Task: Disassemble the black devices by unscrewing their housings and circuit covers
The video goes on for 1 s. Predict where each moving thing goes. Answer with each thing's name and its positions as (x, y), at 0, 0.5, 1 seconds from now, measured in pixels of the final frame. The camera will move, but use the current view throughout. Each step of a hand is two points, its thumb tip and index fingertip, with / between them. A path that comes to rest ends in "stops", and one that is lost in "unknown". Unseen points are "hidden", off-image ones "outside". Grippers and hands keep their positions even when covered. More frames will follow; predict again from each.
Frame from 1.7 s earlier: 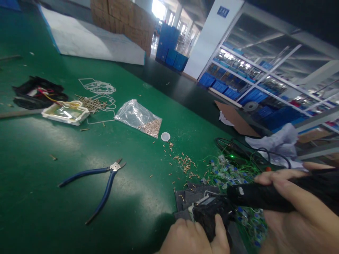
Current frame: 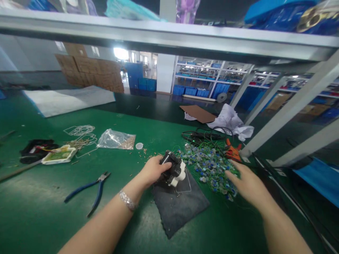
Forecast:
left hand: (171, 164)/(169, 165) (172, 168)/(171, 162) (173, 171)/(172, 162)

